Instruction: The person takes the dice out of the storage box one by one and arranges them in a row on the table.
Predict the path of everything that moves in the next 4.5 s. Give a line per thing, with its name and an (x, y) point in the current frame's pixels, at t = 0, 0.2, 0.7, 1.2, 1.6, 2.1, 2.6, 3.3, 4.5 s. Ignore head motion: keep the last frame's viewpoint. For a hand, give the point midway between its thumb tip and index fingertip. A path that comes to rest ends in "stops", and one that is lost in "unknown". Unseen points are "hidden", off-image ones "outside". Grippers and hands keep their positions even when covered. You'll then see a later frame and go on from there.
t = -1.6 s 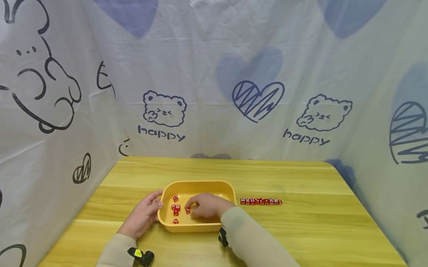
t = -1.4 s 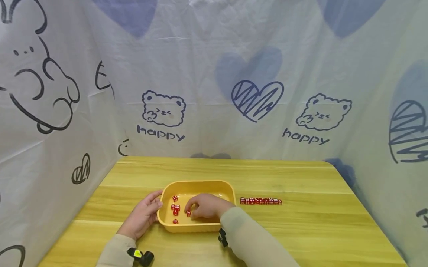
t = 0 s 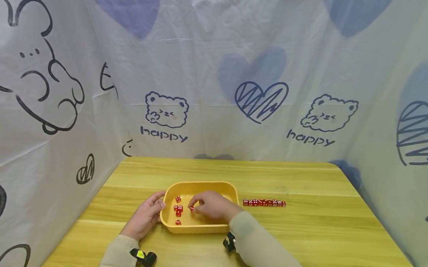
red die with white pips: (192, 210) (196, 207) (204, 199) (221, 193) (238, 193) (265, 193) (284, 197) (287, 202) (286, 204)
right hand: (191, 205) (194, 203) (203, 195) (218, 190) (235, 190) (259, 189) (277, 193) (281, 198) (280, 200)

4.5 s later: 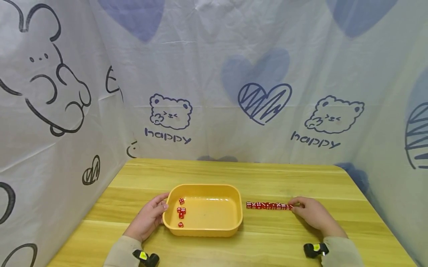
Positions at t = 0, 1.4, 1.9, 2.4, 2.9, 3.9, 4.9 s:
right hand: (284, 202) (270, 198) (253, 198) (237, 199) (217, 201) (187, 214) (180, 221)

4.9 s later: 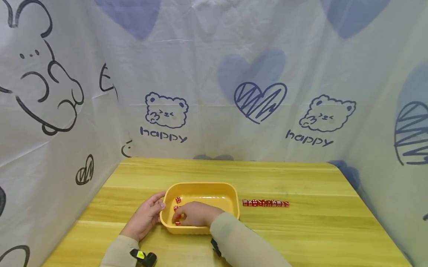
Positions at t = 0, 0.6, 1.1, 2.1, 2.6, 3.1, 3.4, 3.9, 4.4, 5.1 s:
red die with white pips: (178, 223) (179, 224) (179, 222) (199, 206) (215, 199) (238, 193) (256, 193) (282, 195) (292, 201) (290, 203)
right hand: (177, 220) (179, 220) (179, 219) (197, 203) (212, 195) (234, 190) (250, 189) (274, 191) (284, 197) (282, 199)

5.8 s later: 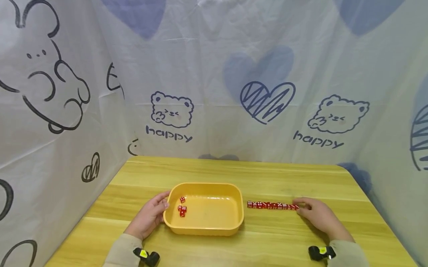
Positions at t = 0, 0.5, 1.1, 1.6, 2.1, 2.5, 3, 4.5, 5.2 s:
red die with white pips: (182, 214) (182, 214) (182, 214) (182, 214) (182, 214) (182, 214) (182, 214) (183, 216) (186, 222)
right hand: (288, 201) (285, 198) (273, 195) (256, 197) (236, 197) (219, 197) (203, 202) (184, 213) (187, 219)

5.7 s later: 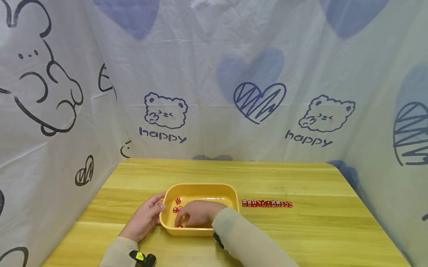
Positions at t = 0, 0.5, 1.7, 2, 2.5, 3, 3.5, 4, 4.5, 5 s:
red die with white pips: (181, 226) (180, 224) (212, 199) (218, 196) (241, 193) (266, 194) (286, 194) (296, 199) (295, 203) (295, 204)
right hand: (182, 222) (181, 220) (210, 196) (216, 192) (237, 190) (261, 190) (278, 190) (287, 195) (288, 199) (287, 200)

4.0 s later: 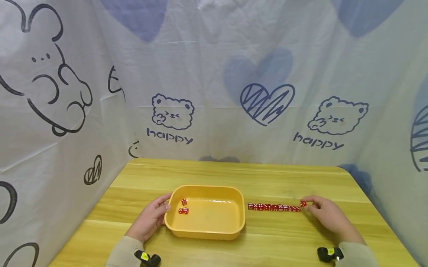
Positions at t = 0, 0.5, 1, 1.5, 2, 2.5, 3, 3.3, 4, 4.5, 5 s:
right hand: (295, 199) (296, 203) (295, 204) (295, 204) (293, 202) (288, 198) (280, 197) (273, 196) (253, 197) (239, 196) (222, 198)

